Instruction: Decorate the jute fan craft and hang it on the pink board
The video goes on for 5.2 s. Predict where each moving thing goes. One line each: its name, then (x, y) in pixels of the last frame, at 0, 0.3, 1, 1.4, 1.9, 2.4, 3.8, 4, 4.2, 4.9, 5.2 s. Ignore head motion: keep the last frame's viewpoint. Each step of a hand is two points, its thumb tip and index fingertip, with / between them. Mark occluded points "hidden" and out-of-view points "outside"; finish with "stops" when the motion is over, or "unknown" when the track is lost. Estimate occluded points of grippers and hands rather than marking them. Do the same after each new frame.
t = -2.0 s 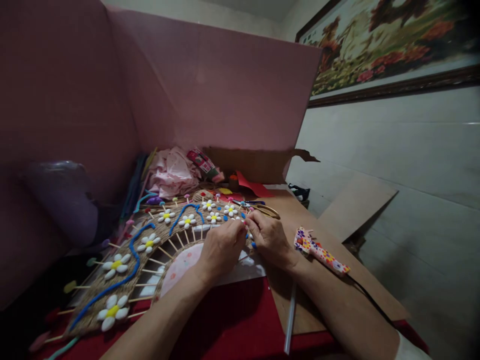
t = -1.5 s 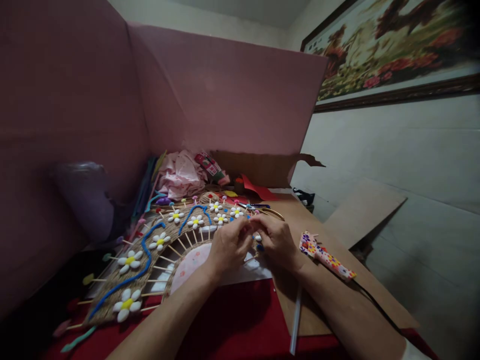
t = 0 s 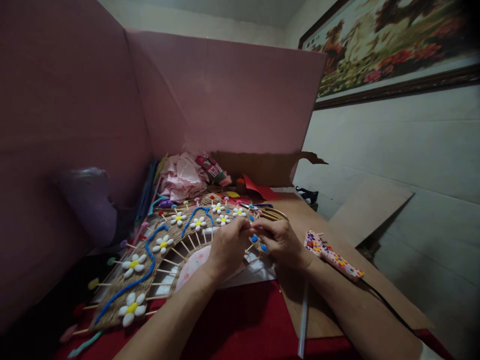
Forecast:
left hand: (249, 228)/(250, 232) (251, 230)/(255, 234) (257, 230)/(258, 231) (263, 226)/(258, 229) (265, 228)/(260, 231) (265, 230)/(256, 234) (265, 227)/(259, 232) (264, 226)/(258, 232) (262, 226)/(255, 232) (260, 224)/(254, 234) (253, 229)/(252, 237)
right hand: (254, 231)/(250, 232) (254, 232)/(251, 237) (256, 228)/(257, 235) (259, 227)/(260, 234) (261, 227)/(261, 234) (259, 226)/(261, 233) (262, 225)/(259, 227) (262, 225)/(259, 226) (260, 228)/(257, 227) (258, 237)/(254, 237) (258, 234)/(257, 236)

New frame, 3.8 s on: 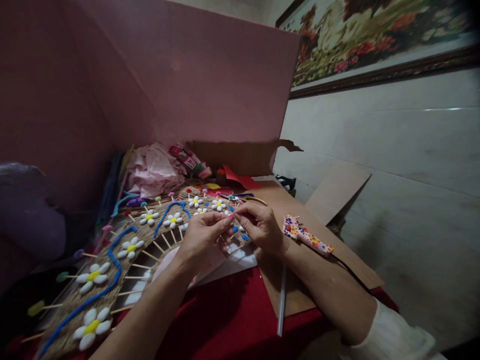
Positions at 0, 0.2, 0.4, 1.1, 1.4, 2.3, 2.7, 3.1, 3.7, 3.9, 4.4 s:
left hand: (239, 220)/(233, 225) (237, 219)/(233, 225) (235, 219)/(230, 225) (234, 217)/(229, 227) (228, 222)/(227, 231) (233, 224)/(226, 229) (236, 219)/(232, 219) (234, 218)/(227, 222) (239, 218)/(233, 221) (236, 220)/(229, 219) (235, 227)/(227, 231)
right hand: (236, 217)/(234, 219) (237, 217)/(234, 219) (236, 221)/(232, 220) (234, 230)/(230, 231) (233, 227)/(232, 229) (235, 227)/(232, 229) (240, 220)/(236, 223) (236, 225)/(231, 225) (243, 214)/(239, 216) (239, 221)/(235, 222) (236, 223)/(232, 228)

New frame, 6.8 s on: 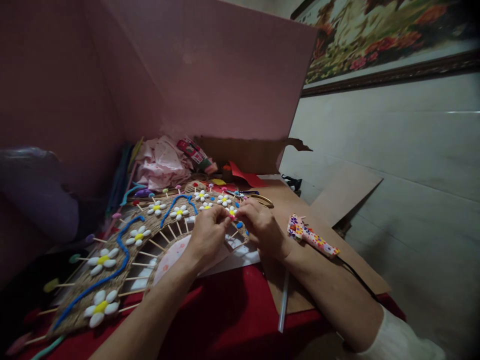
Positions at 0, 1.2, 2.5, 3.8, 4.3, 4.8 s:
left hand: (232, 218)/(230, 223) (240, 209)/(235, 213) (241, 222)/(237, 227) (239, 210)/(234, 212) (243, 210)/(238, 211) (242, 214)/(238, 214)

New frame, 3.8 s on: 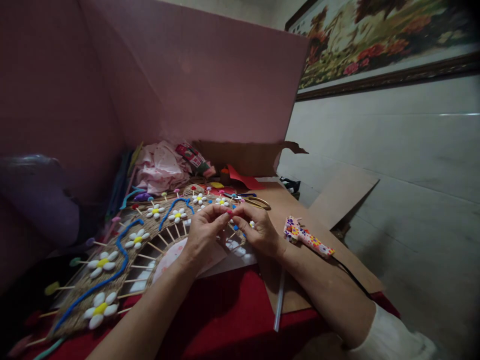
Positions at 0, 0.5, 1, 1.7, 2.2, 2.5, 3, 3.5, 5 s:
left hand: (233, 212)/(229, 214) (237, 212)/(233, 213) (237, 215)/(233, 216) (231, 208)/(226, 213) (233, 224)/(235, 226) (238, 215)/(233, 220) (238, 216)/(233, 216) (232, 213)/(232, 213) (234, 214)/(232, 219)

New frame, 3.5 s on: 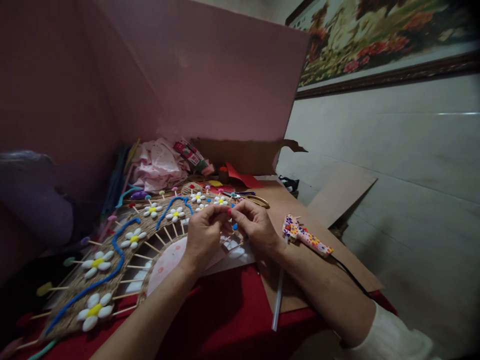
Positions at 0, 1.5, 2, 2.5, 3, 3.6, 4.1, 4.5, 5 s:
right hand: (231, 212)/(233, 217) (231, 213)/(233, 216) (232, 213)/(232, 217) (233, 213)/(229, 217) (233, 219)/(233, 227) (231, 211)/(228, 214) (231, 212)/(231, 212) stops

